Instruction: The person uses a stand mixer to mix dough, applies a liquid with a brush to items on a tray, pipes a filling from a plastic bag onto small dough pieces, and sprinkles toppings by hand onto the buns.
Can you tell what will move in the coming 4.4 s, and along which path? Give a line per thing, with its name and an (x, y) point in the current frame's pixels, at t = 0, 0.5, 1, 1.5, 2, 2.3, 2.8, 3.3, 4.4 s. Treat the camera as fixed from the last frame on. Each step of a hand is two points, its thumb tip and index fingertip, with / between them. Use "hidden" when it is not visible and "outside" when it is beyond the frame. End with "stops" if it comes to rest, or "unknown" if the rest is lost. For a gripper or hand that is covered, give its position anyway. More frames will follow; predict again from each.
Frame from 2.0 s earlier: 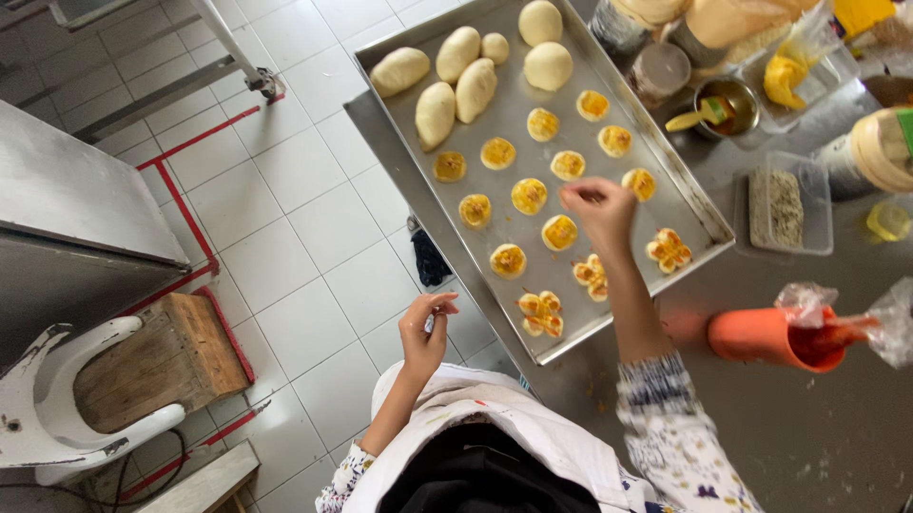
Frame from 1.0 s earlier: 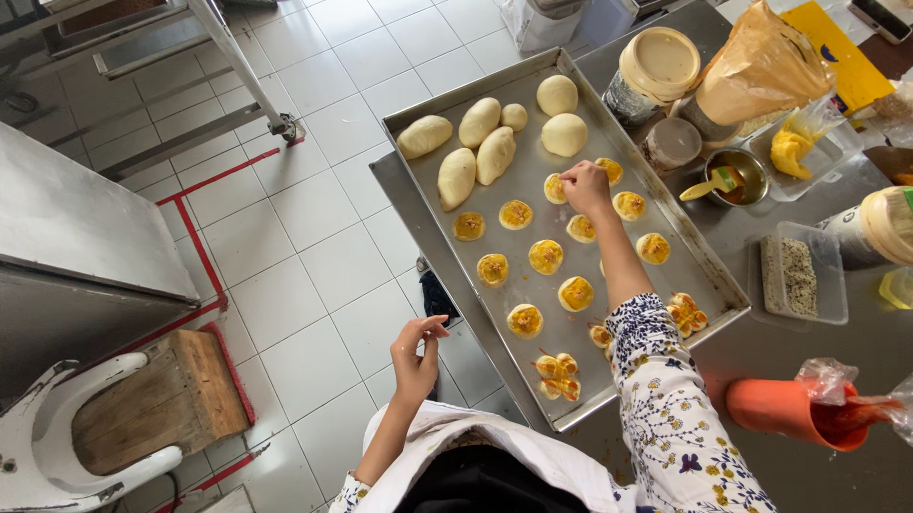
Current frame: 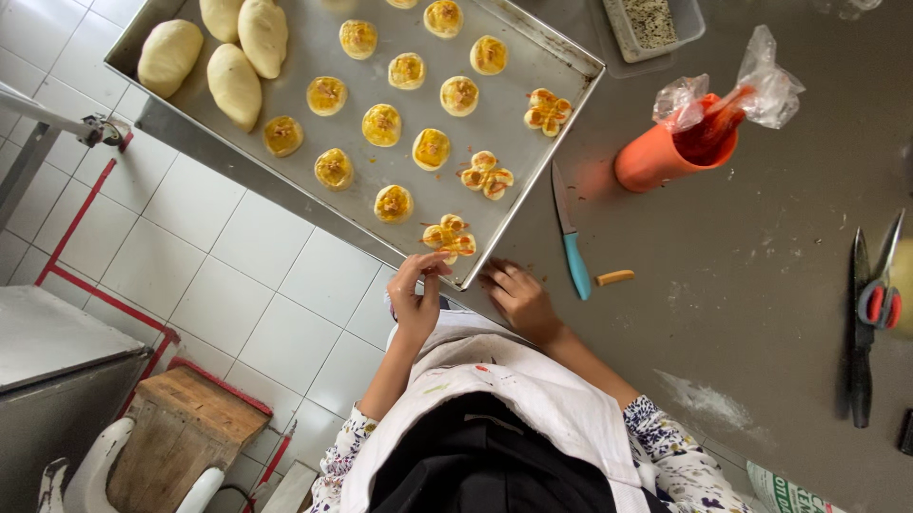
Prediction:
clear piping bag of red sauce: (729, 110) (729, 110) (729, 110) (729, 110) (729, 110) (729, 110) (729, 110) (729, 110) outside
left hand: (431, 274)/(444, 254) (435, 276)/(445, 255) (403, 278)/(411, 256) (321, 268)/(322, 245) (285, 261)/(283, 238) (281, 258)/(279, 236) (278, 249)/(277, 230) (409, 238)/(419, 220) outside
right hand: (491, 293)/(488, 280) (541, 297)/(526, 273) (545, 291)/(542, 280) (421, 22)/(422, 16) (352, 11)/(351, 1) outside outside (593, 262)/(599, 249) outside

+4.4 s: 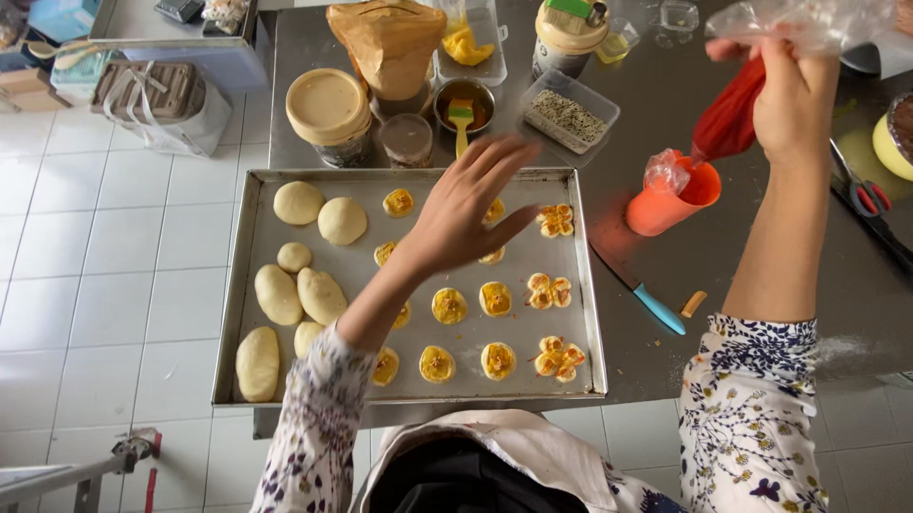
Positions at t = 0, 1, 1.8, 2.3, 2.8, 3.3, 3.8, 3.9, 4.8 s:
clear piping bag of red sauce: (745, 97) (427, 131) (423, 137) (414, 172) (428, 189) (428, 230) (445, 244) (446, 248) (447, 313)
left hand: (534, 213)/(532, 148) (418, 137)/(418, 121) (415, 146)/(418, 125) (408, 180)/(413, 162) (422, 195)/(429, 175) (425, 236)/(425, 220) (434, 255)/(437, 242) (439, 257)/(439, 245) (429, 323)/(427, 306)
right hand: (776, 37)/(753, 59) (423, 145)/(407, 132) (407, 150)/(400, 137) (390, 191)/(389, 177) (394, 206)/(396, 193) (390, 255)/(403, 223) (414, 259)/(416, 241) (413, 272)/(419, 245) (416, 325)/(416, 306)

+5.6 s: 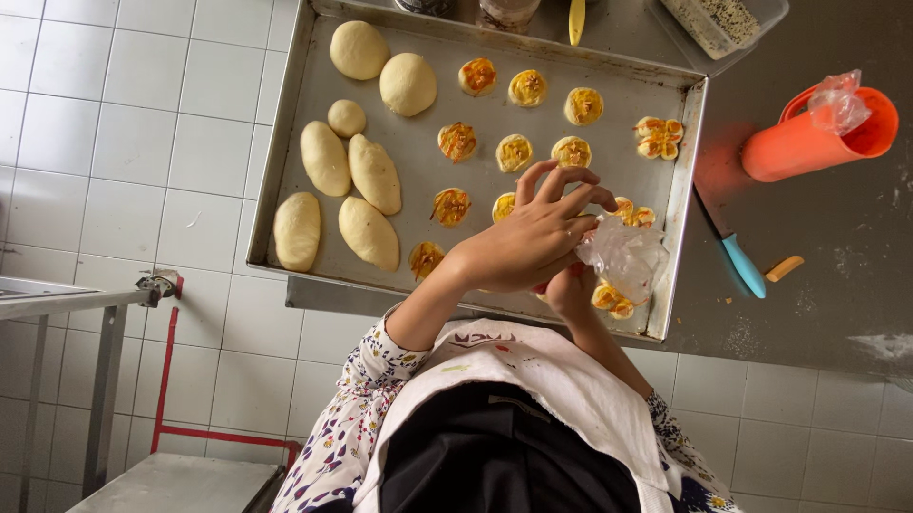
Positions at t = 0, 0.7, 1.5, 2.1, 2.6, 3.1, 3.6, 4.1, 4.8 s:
clear piping bag of red sauce: (589, 256) (618, 234) (618, 203) (598, 135) (594, 123) (618, 71) (607, 28) (633, 49) (680, 71)
left hand: (576, 253)/(592, 232) (608, 212)/(626, 202) (604, 195)/(615, 181) (591, 130)/(616, 104) (580, 119)/(614, 93) (611, 65)/(641, 34) (603, 35)/outside (627, 48)/(650, 16) (672, 70)/(690, 48)
right hand: (560, 247)/(559, 227) (591, 220)/(598, 194) (586, 198)/(604, 174) (567, 145)/(573, 125) (570, 122)/(580, 103) (605, 74)/(625, 45) (571, 33)/(595, 17) (609, 43)/(637, 28) (652, 61)/(681, 49)

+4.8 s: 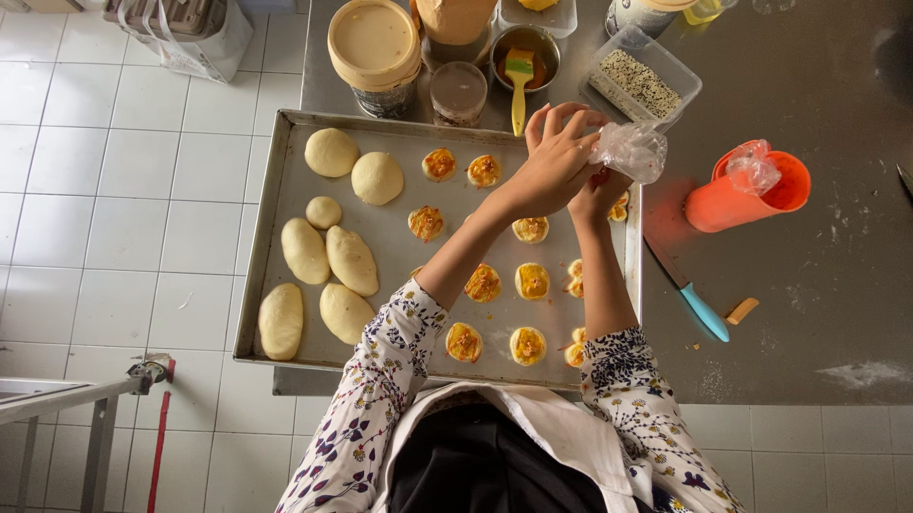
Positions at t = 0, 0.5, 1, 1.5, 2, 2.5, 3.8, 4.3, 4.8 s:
clear piping bag of red sauce: (602, 158) (600, 197) (604, 217) (603, 265) (614, 292) (616, 345) outside (775, 169) (775, 169)
left hand: (591, 164)/(603, 145) (594, 203)/(606, 184) (600, 218)/(615, 198) (593, 265)/(612, 244) (606, 290)/(619, 272) (606, 339)/(619, 320) (619, 144)/(624, 84) (385, 243)/(383, 204) (286, 354)/(290, 330)
right hand: (581, 148)/(604, 136) (575, 186)/(591, 173) (585, 206)/(597, 190) (588, 251)/(598, 230) (601, 279)/(609, 259) (595, 327)/(608, 306) outside (762, 176)/(863, 159) (511, 120)/(512, 108)

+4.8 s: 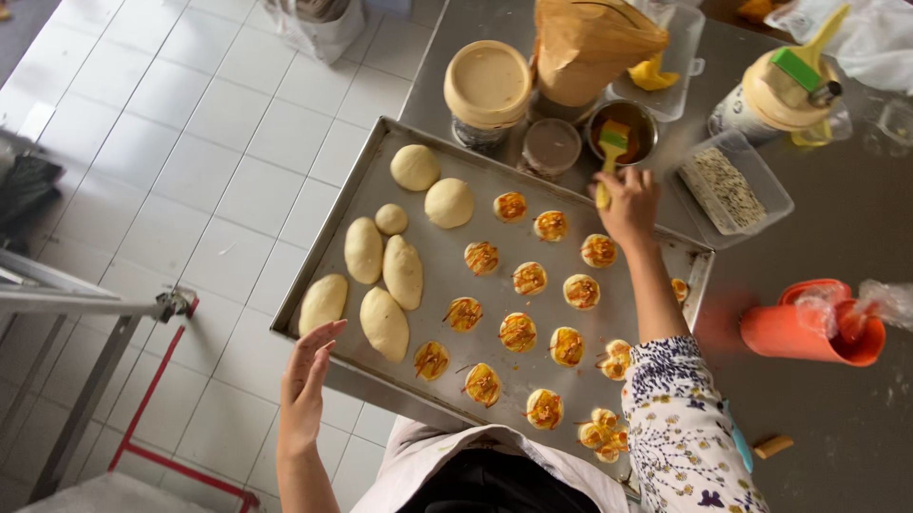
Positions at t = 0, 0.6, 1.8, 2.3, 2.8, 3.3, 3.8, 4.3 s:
yellow and green pastry brush with orange bristles: (611, 157) (689, 140) (501, 197) (487, 224) (463, 238) (415, 179) (422, 196) (412, 194)
left hand: (326, 347)/(334, 324) (305, 367)/(315, 343) (231, 300)/(250, 278) (243, 307)/(263, 285) (244, 304)/(262, 284) (235, 296)/(256, 276) stops
right hand: (593, 184)/(598, 174) (727, 172)/(715, 159) (541, 190)/(527, 201) (521, 222)/(508, 229) (450, 269)/(458, 265) (411, 207)/(403, 189) (414, 226)/(407, 212) (426, 224)/(399, 213)

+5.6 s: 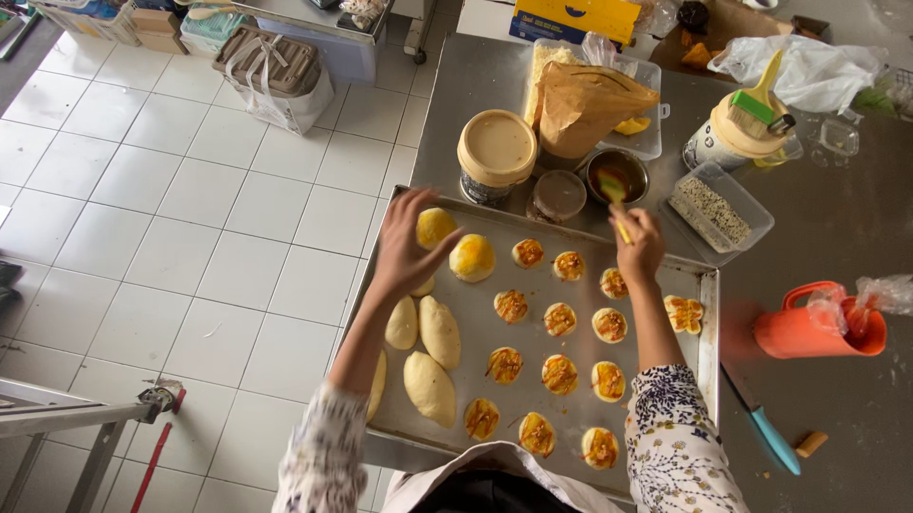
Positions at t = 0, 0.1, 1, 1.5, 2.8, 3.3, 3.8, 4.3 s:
round beige tub lid: (498, 144) (497, 144) (474, 121) (331, 230) (322, 324) (344, 321) (354, 317) (497, 155)
left hand: (459, 240)/(434, 197) (508, 194)/(474, 128) (497, 158)/(448, 71) (371, 259)/(279, 193) (357, 345)/(280, 285) (373, 346)/(305, 281) (383, 342)/(320, 277) (512, 197)/(505, 119)
right hand: (614, 219)/(617, 207) (621, 234)/(626, 206) (516, 139)/(514, 133) (500, 147)/(496, 148) (504, 152)/(501, 150) (493, 194)/(493, 191) (477, 245)/(467, 237) (532, 278)/(531, 254)

